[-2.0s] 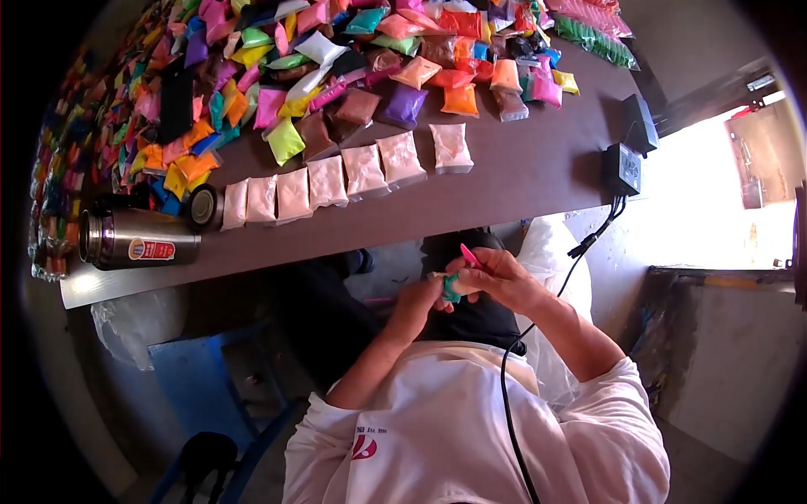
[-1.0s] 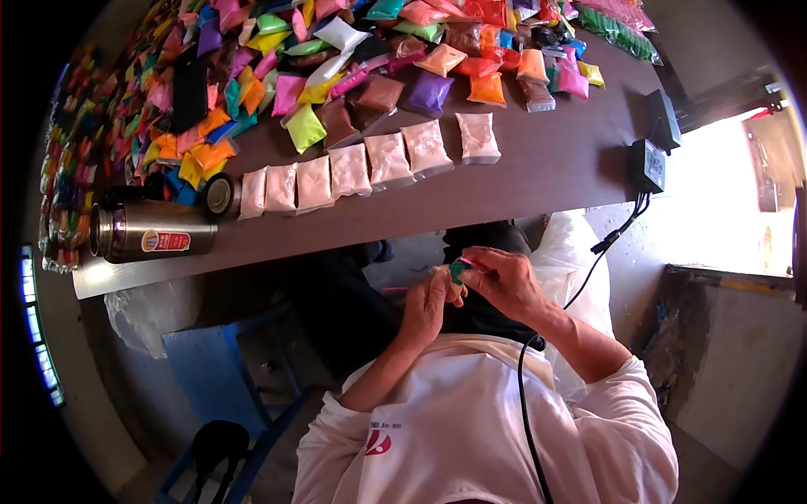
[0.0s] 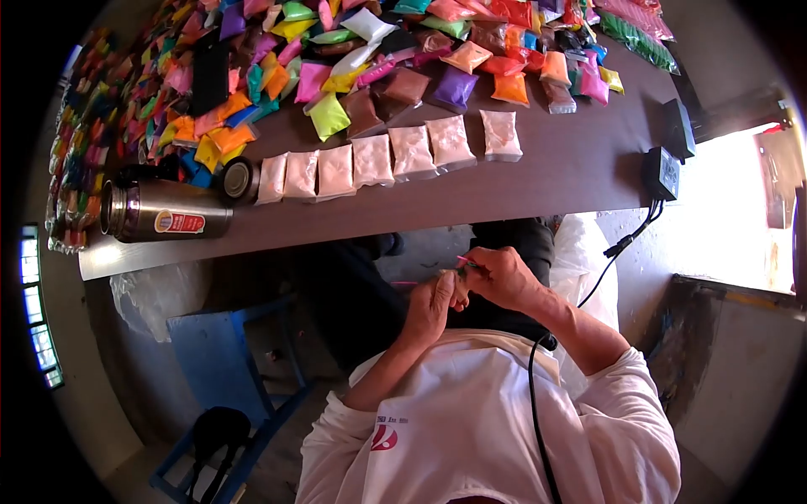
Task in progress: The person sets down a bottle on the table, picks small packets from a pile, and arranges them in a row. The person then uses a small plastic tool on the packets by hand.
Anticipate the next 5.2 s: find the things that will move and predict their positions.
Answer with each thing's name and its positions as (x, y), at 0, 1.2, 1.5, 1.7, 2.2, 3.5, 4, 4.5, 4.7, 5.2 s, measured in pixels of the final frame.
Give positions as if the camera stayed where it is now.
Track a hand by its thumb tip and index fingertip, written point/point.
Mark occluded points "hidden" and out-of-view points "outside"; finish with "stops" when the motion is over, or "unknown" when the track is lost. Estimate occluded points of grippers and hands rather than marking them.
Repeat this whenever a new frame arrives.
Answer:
pink plastic tool: (464, 261) (456, 247) (473, 237) (464, 248) (455, 251) (462, 239) (474, 232) (534, 238) (518, 266) (473, 267)
pale peach clay packet: (458, 285) (444, 278) (446, 274) (443, 276) (438, 279) (444, 277) stops
green clay scrap: (462, 271) (464, 263) (465, 261) (446, 260) (439, 265) (449, 263) hidden hidden hidden hidden
left hand: (450, 276)/(456, 300) (436, 268)/(444, 294) (434, 270)/(444, 295) (438, 270)/(446, 293) (437, 279)/(437, 287) (441, 284)/(441, 289) (433, 280)/(434, 291) (430, 275)/(437, 291) (431, 275)/(446, 279) (435, 274)/(450, 279)
right hand: (470, 274)/(467, 266) (450, 260)/(452, 259) (465, 246)/(463, 244) (456, 260)/(454, 256) (447, 263)/(449, 258) (451, 252)/(450, 254) (461, 236)/(458, 243) (536, 242)/(534, 243) (501, 272)/(500, 278) (451, 281)/(456, 292)

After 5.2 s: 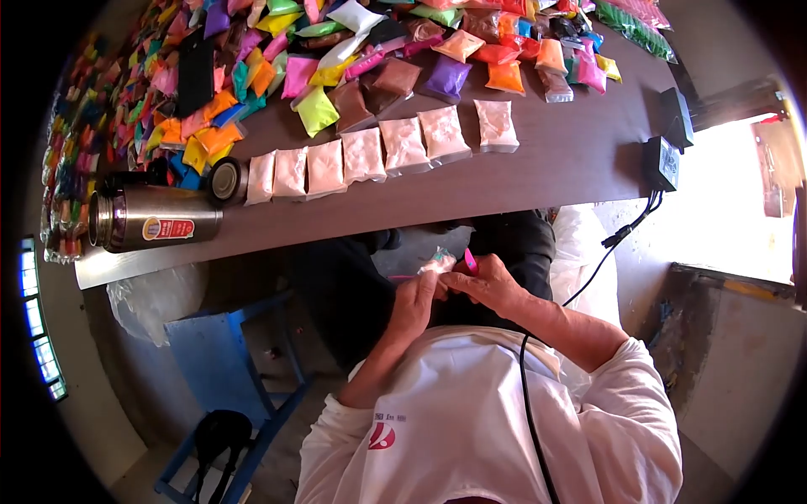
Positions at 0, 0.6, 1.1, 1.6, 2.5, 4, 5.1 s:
pink plastic tool: (470, 262) (498, 248) (496, 247) (478, 241) (473, 237) (568, 194) (553, 194)
pale peach clay packet: (438, 268) (452, 256) (449, 260) (444, 270) (451, 272) (539, 197) (539, 186)
left hand: (431, 271)/(447, 275) (449, 271)/(457, 292) (445, 277)/(451, 302) (445, 286)/(448, 299) (449, 286)/(451, 292) (533, 202)/(530, 239) (531, 201)/(539, 238)
right hand: (448, 277)/(453, 287) (471, 257)/(465, 264) (470, 261)/(460, 262) (451, 263)/(446, 244) (457, 264)/(447, 263) (586, 202)/(587, 201) (562, 209)/(571, 209)

